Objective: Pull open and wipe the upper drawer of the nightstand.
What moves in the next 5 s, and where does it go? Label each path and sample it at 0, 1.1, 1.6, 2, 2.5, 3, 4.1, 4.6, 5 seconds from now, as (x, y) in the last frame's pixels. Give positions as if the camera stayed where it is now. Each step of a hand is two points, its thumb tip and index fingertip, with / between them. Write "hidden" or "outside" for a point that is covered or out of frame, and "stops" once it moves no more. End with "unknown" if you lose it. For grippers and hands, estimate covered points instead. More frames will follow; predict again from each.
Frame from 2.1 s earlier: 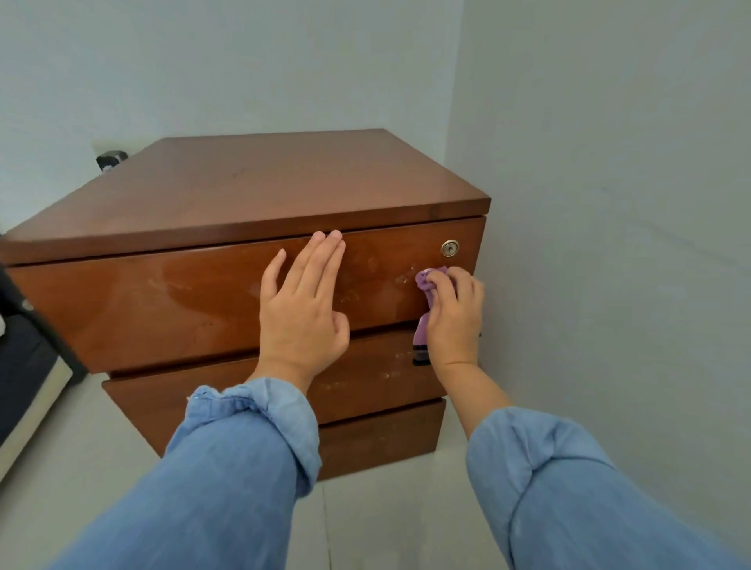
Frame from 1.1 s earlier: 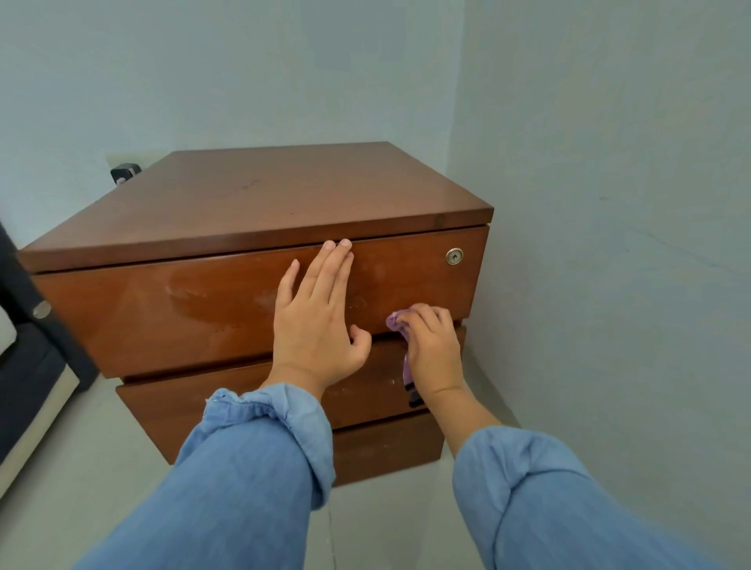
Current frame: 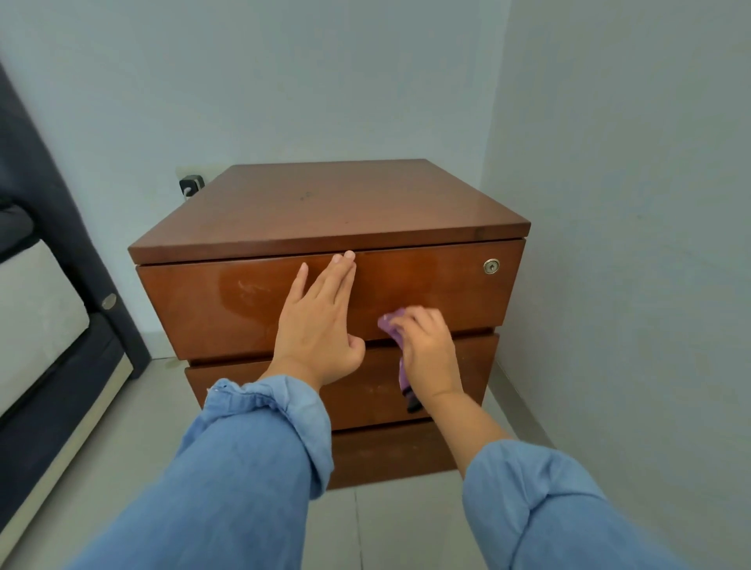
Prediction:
purple cloth with black trim: (401, 347) (322, 282) (340, 345) (289, 288) (311, 343) (256, 303) (249, 355) (190, 287) (223, 337)
left hand: (353, 332)/(350, 260) (288, 342)/(281, 275) (290, 352)/(284, 289) (244, 380)/(231, 318) (241, 390)/(233, 328) (221, 404)/(211, 340) (218, 426)/(201, 363) (218, 425)/(199, 362) (216, 431)/(202, 367)
right hand: (401, 334)/(389, 324) (317, 270)/(311, 258) (320, 353)/(307, 339) (281, 274)/(278, 260) (280, 362)/(258, 347) (238, 296)/(228, 280) (227, 373)/(204, 360) (162, 283)/(139, 265) (197, 356)/(176, 344)

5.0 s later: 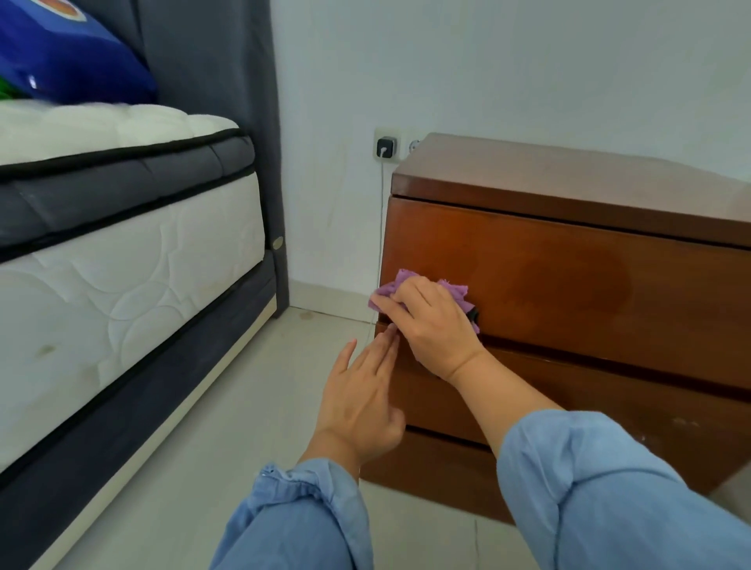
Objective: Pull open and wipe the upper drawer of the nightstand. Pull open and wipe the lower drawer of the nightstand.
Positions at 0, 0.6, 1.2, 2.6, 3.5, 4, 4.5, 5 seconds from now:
purple cloth with black trim: (429, 299) (610, 444) (625, 459) outside (719, 439) (678, 436) (579, 413) (549, 405)
middle wooden drawer: (546, 400) (546, 400) (554, 411) (557, 443) (560, 448) (573, 440) (559, 441) (572, 448)
left hand: (403, 399)/(401, 325) (484, 392)/(491, 327) (525, 385)/(503, 333) (614, 454)/(590, 379) (624, 466)/(605, 370) (547, 417)/(541, 342) (499, 431)/(491, 347) (418, 401)/(416, 328)
right hand: (397, 312)/(382, 292) (620, 399)/(606, 355) (635, 409)/(623, 360) outside (718, 466)/(708, 393) (686, 461)/(663, 387) (583, 444)/(571, 367) (555, 439)/(541, 361)

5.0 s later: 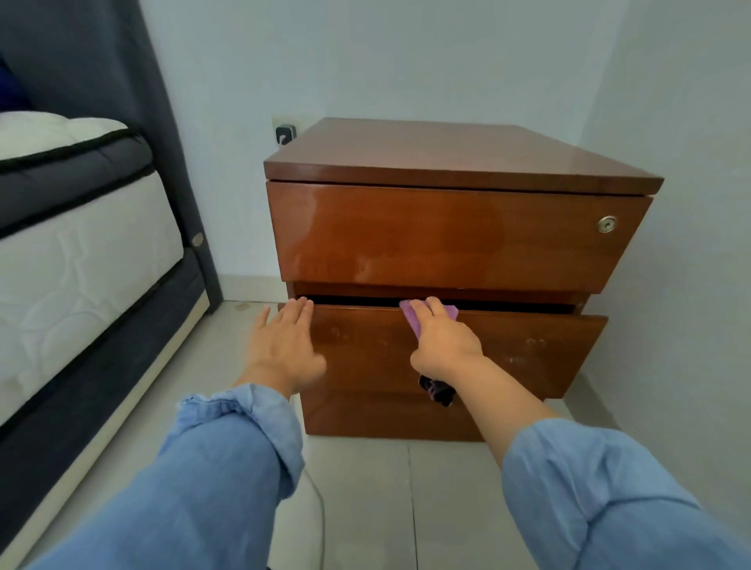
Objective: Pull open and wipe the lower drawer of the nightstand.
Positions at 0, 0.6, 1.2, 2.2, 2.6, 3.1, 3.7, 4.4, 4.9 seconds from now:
purple cloth with black trim: (420, 329) (348, 326) (323, 325) (414, 341) (406, 330) (333, 303) (345, 360) (313, 338) (406, 308)
middle wooden drawer: (434, 355) (434, 354) (428, 353) (431, 354) (427, 337) stops
left hand: (319, 345)/(312, 290) (301, 345)/(290, 289) (291, 345)/(274, 307) (322, 360)/(328, 328) (337, 364)/(331, 319) (313, 374)/(299, 345) (295, 361)/(290, 337) (293, 358)/(295, 338) (339, 353)/(307, 341)
right hand: (425, 352)/(413, 298) (349, 349)/(338, 296) (319, 343)/(308, 293) (395, 322)/(400, 332) (393, 314)/(400, 322) (353, 326)/(323, 297) (364, 376)/(335, 370) (327, 357)/(301, 344) (425, 321)/(394, 312)

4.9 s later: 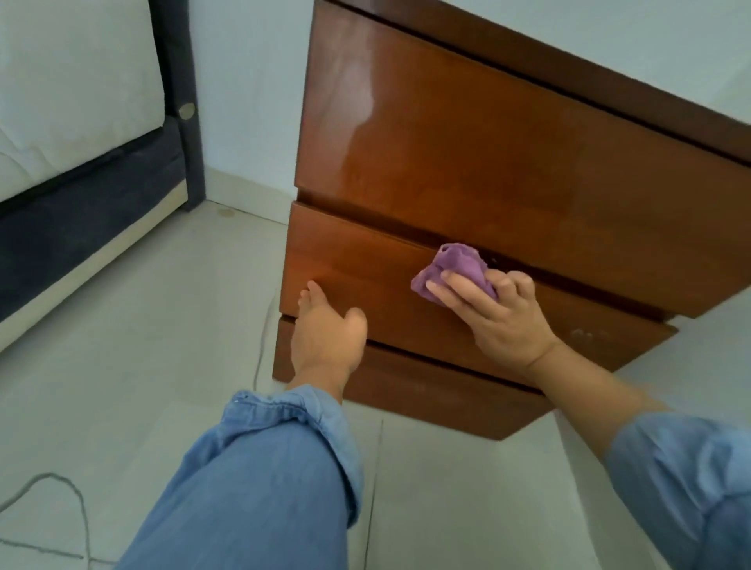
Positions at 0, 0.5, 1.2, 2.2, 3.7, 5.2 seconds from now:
purple cloth with black trim: (454, 271) (441, 335) (530, 297) (588, 317) (594, 373) (607, 366)
left hand: (349, 304)/(308, 277) (411, 282)/(330, 281) (433, 337)/(461, 271) (452, 344)/(486, 275) (491, 343)/(507, 271) (484, 338)/(509, 270)
right hand: (474, 294)/(438, 271) (449, 359)/(421, 336) (546, 326)/(515, 294) (587, 347)/(576, 307) (590, 400)/(585, 364) (603, 382)/(600, 353)

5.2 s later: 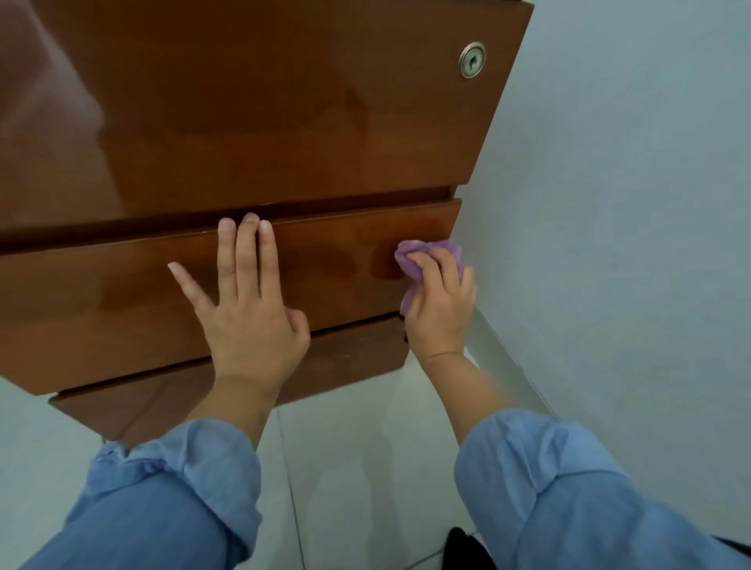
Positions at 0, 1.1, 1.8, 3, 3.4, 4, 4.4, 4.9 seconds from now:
purple cloth with black trim: (422, 266) (429, 258) (423, 283) (376, 337) (383, 356) (370, 340) (368, 335) (434, 372)
left hand: (283, 304)/(257, 219) (291, 309)/(257, 220) (292, 307)/(256, 220) (294, 312)/(261, 226) (302, 368)/(305, 300) (305, 381)/(285, 333) (310, 379)/(286, 334) (304, 378)/(287, 338)
right hand: (424, 283)/(413, 256) (427, 278)/(415, 247) (423, 305)/(411, 276) (383, 344)/(357, 325) (393, 362)/(361, 332) (375, 355)/(366, 316) (370, 348)/(367, 316) (379, 372)/(374, 365)

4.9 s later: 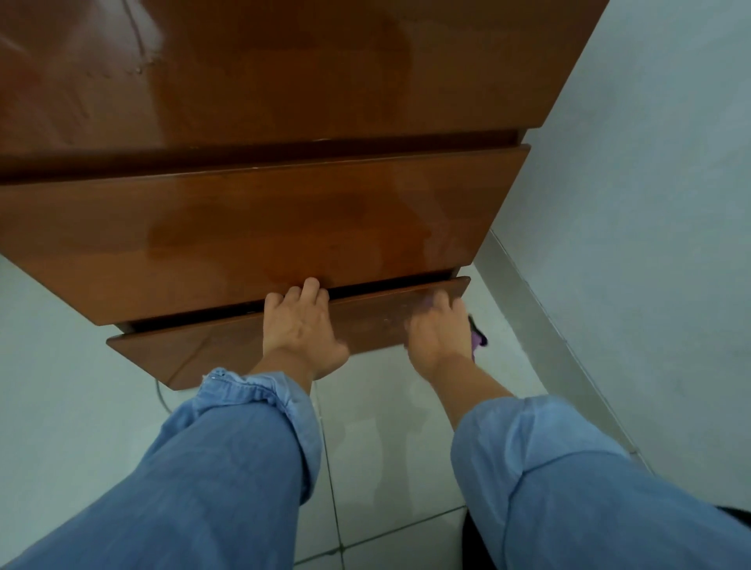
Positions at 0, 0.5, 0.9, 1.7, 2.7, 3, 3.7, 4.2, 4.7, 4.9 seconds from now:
purple cloth with black trim: (475, 336) (441, 288) (455, 280) (358, 308) (210, 337) (143, 354) (307, 358) (300, 334) (164, 329) (181, 362)
bottom wooden drawer: (296, 336) (296, 337) (298, 338) (302, 336) (303, 337) (305, 335) (312, 334) (318, 326) (324, 322) (324, 322)
left hand: (344, 331)/(328, 291) (348, 333)/(333, 287) (346, 329)/(330, 288) (245, 363)/(240, 302) (111, 341)/(131, 341) (101, 351)/(123, 349) (201, 356)/(211, 336) (198, 364)/(204, 326) (110, 341)/(131, 334) (91, 351)/(130, 336)
right hand: (418, 332)/(412, 325) (451, 307)/(453, 267) (446, 293)/(435, 275) (355, 334)/(345, 288) (213, 356)/(189, 311) (143, 368)/(114, 327) (309, 327)/(285, 310) (314, 341)/(283, 313) (184, 354)/(152, 345) (203, 365)/(193, 357)

